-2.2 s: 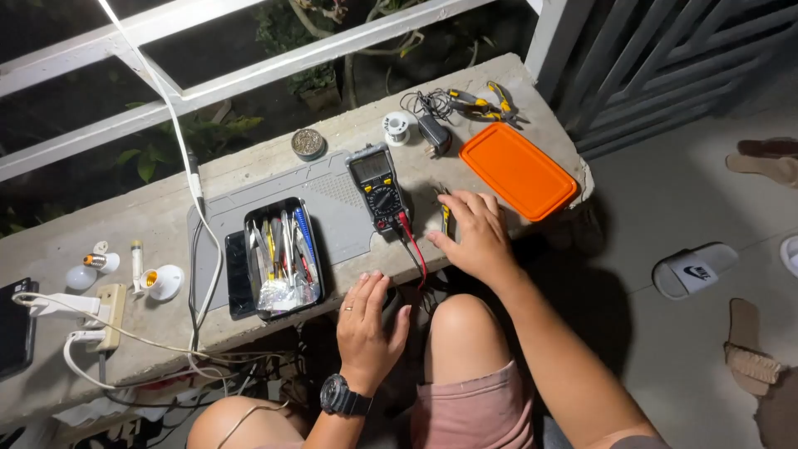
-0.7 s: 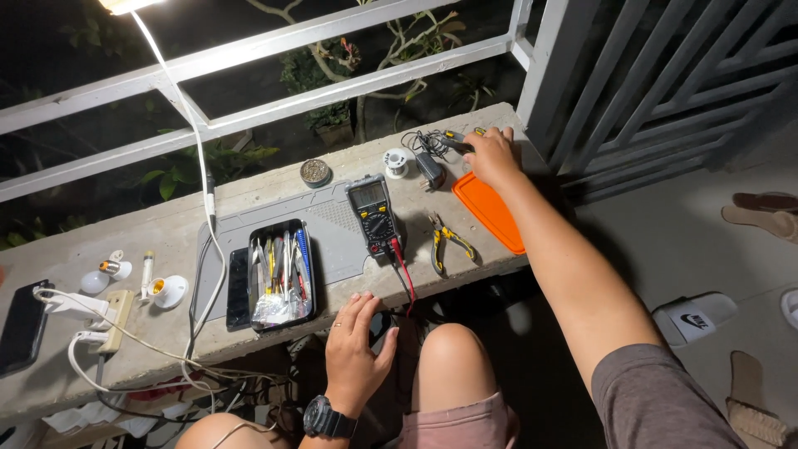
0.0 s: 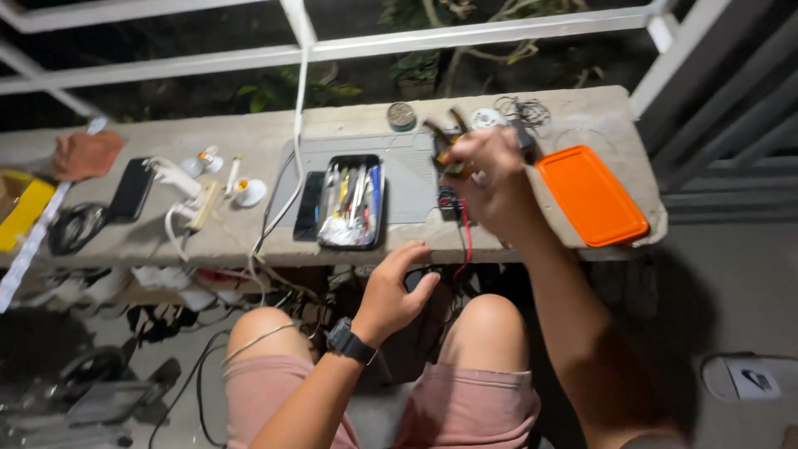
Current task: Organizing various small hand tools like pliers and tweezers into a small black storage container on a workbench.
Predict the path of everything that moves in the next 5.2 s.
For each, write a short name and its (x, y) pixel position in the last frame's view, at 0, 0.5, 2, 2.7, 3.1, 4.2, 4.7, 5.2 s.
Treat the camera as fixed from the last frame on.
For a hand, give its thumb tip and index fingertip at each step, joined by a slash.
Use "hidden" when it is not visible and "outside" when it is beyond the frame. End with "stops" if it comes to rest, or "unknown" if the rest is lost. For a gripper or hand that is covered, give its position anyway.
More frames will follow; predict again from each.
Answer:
yellow-black diagonal cutters: (456, 135) (310, 210) (317, 182) (355, 180) stops
yellow-black combination pliers: (446, 152) (325, 210) (359, 154) (377, 162) (371, 171) (354, 206) (363, 216) (364, 214)
left hand: (438, 275)/(430, 247) (304, 206)/(310, 183) (319, 179)/(320, 162) (354, 189)/(355, 168) (355, 193)/(353, 168) (344, 199)/(353, 177) (346, 206)/(356, 188) (344, 206)/(350, 179)
right hand: (443, 178)/(449, 162) (346, 222)/(327, 212) (376, 174)/(376, 146) (392, 179)/(392, 168) (385, 187)/(384, 172) (361, 210)/(353, 200) (368, 223)/(359, 211) (362, 218)/(357, 209)

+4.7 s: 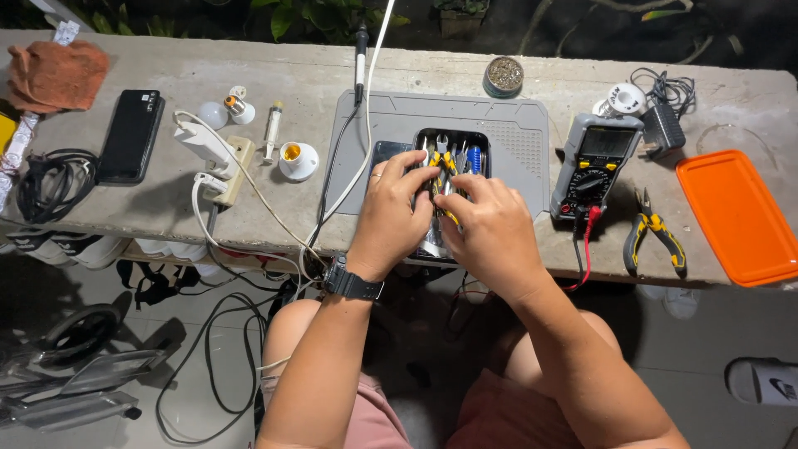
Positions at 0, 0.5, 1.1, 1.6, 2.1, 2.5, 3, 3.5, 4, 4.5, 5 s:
yellow-black long-nose pliers: (650, 228) (650, 228) (650, 228) (650, 228) (650, 228) (630, 227) (603, 226) (437, 172) (468, 158) (446, 181) (450, 194)
left hand: (423, 195)/(437, 172) (421, 194)/(434, 161) (514, 260)/(535, 243) outside/(690, 420) outside/(694, 415) (587, 363)/(605, 356) (420, 183)/(425, 174) (433, 192)/(427, 168) (428, 214)/(431, 178) (429, 218)/(426, 175) (428, 202)/(436, 188)
right hand: (449, 219)/(441, 204) (448, 216)/(442, 203) (482, 185)/(480, 178) (510, 226)/(518, 219) (519, 235)/(526, 227) (598, 216)/(605, 204) (588, 232)/(593, 210) (436, 188)/(437, 155) (492, 157)/(478, 122) (456, 185)/(449, 158) (460, 197)/(452, 192)

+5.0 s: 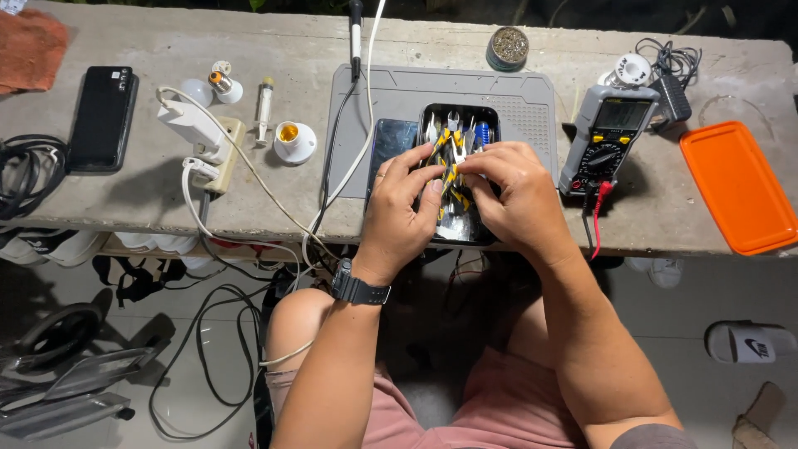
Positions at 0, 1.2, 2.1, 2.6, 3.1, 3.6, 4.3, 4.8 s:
yellow-black long-nose pliers: (456, 172) (510, 128) (507, 134) (506, 134) (532, 123) (524, 126) (515, 128) (518, 130)
yellow-black combination pliers: (473, 194) (473, 194) (473, 194) (468, 206) (474, 183) (455, 159) (458, 178) (458, 185)
left hand: (437, 181)/(445, 167) (478, 209)/(466, 201) (461, 208)/(463, 188) (441, 209)/(461, 195) (456, 181)/(464, 174) (437, 171)/(435, 166) (480, 191)/(452, 164) (473, 199)/(464, 166)
right hand: (468, 176)/(460, 170) (520, 125)/(528, 107) (516, 129)/(513, 111) (514, 130)/(512, 111) (547, 119)/(546, 101) (537, 123)/(540, 106) (527, 126)/(532, 108) (530, 128)/(540, 110)

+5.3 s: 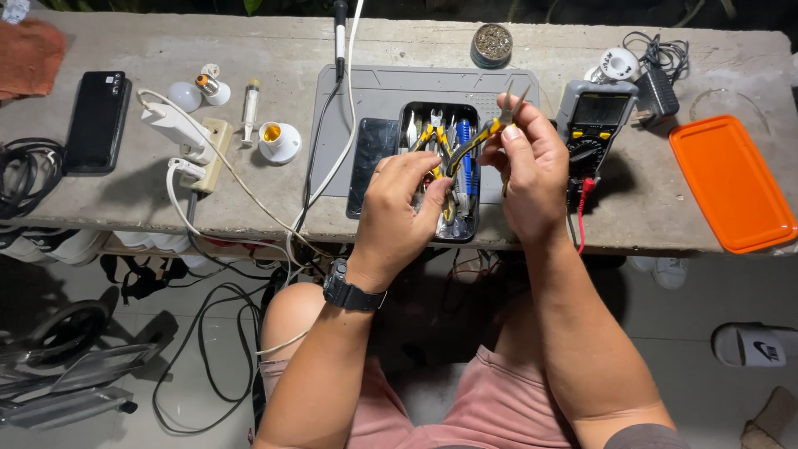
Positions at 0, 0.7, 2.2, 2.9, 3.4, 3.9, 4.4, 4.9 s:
yellow-black long-nose pliers: (497, 127) (488, 128) (441, 179) (444, 183) (451, 165) (478, 150) (481, 151) (423, 184)
yellow-black combination pliers: (440, 187) (445, 196) hidden hidden (427, 177) (436, 175) stops
left hand: (451, 180)/(443, 159) (459, 219)/(451, 195) (424, 178)/(429, 167) (435, 184)/(435, 173) (417, 175)/(419, 156) (463, 220)/(442, 216) (463, 219)/(443, 218) (408, 178)/(400, 146)
right hand: (507, 127)/(503, 100) (496, 137)/(503, 114) (462, 195)/(448, 204) (466, 190)/(445, 181) (470, 183)/(451, 172) (482, 169)/(483, 157) (485, 167)/(484, 157) (448, 188)/(426, 190)

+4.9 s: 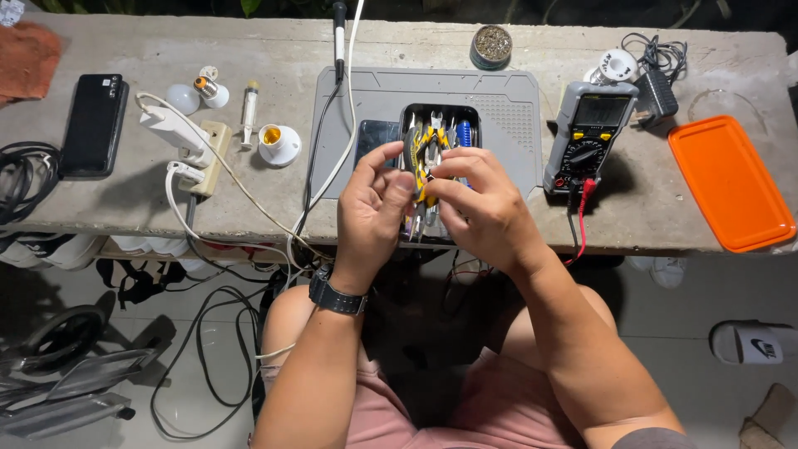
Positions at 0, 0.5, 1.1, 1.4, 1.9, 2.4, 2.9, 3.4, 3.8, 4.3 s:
yellow-black long-nose pliers: (423, 185) (374, 188) (364, 196) (366, 190) (378, 182) (360, 188) (349, 149) (353, 149) (363, 129) (361, 123)
yellow-black combination pliers: (433, 180) (429, 183) (452, 149) (451, 144) (445, 175) (438, 187) (437, 179) (438, 155) (453, 152) (444, 172)
left hand: (407, 179)/(399, 147) (359, 169)/(356, 146) (348, 174)/(348, 149) (348, 172)/(349, 146) (363, 161)/(362, 136) (348, 162)/(348, 134) (370, 175)/(391, 154) (420, 159)/(407, 156) (426, 148)/(410, 138) (422, 145)/(406, 122)
right hand: (448, 188)/(426, 190) (434, 191)/(446, 182) (479, 157)/(475, 145) (467, 163)/(473, 158) (469, 187)/(458, 187) (468, 198)/(451, 190) (465, 187)/(447, 182) (468, 172)/(450, 164) (473, 168)/(464, 158) (473, 189)/(451, 175)

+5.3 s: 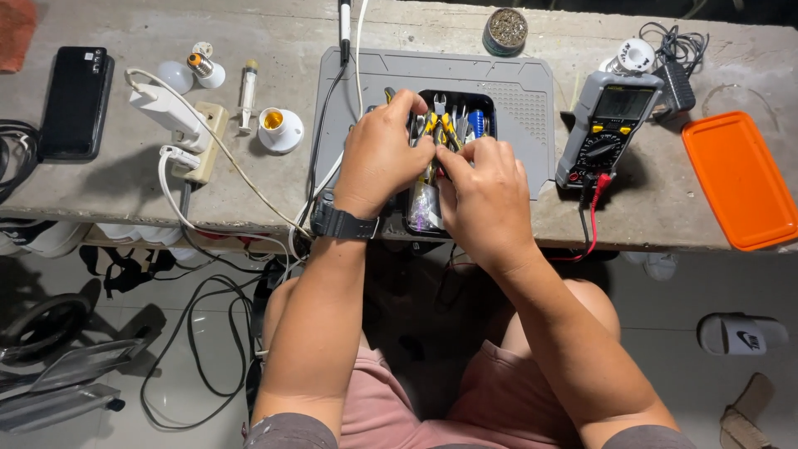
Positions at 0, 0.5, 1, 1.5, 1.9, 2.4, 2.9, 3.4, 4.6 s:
yellow-black long-nose pliers: (380, 106) (369, 117) (373, 117) (376, 117) (372, 115) (417, 180) (427, 172) (437, 128) (451, 175)
yellow-black combination pliers: (439, 162) (457, 176) (456, 168) (451, 170) (456, 181) stops
left hand: (428, 143)/(422, 115) (433, 131)/(437, 109) (443, 136)/(441, 103) (447, 141)/(444, 104) (394, 113)/(360, 50) (427, 128)/(480, 134) (377, 88)/(468, 123) (429, 135)/(429, 97) (439, 182)/(445, 164)
right hand: (448, 183)/(442, 156) (441, 179)/(439, 148) (468, 169)/(462, 157) (460, 182)/(452, 163) (492, 152)/(469, 127) (465, 174)/(463, 127) (482, 159)/(475, 145) (467, 167)/(476, 150) (467, 174)/(463, 174)

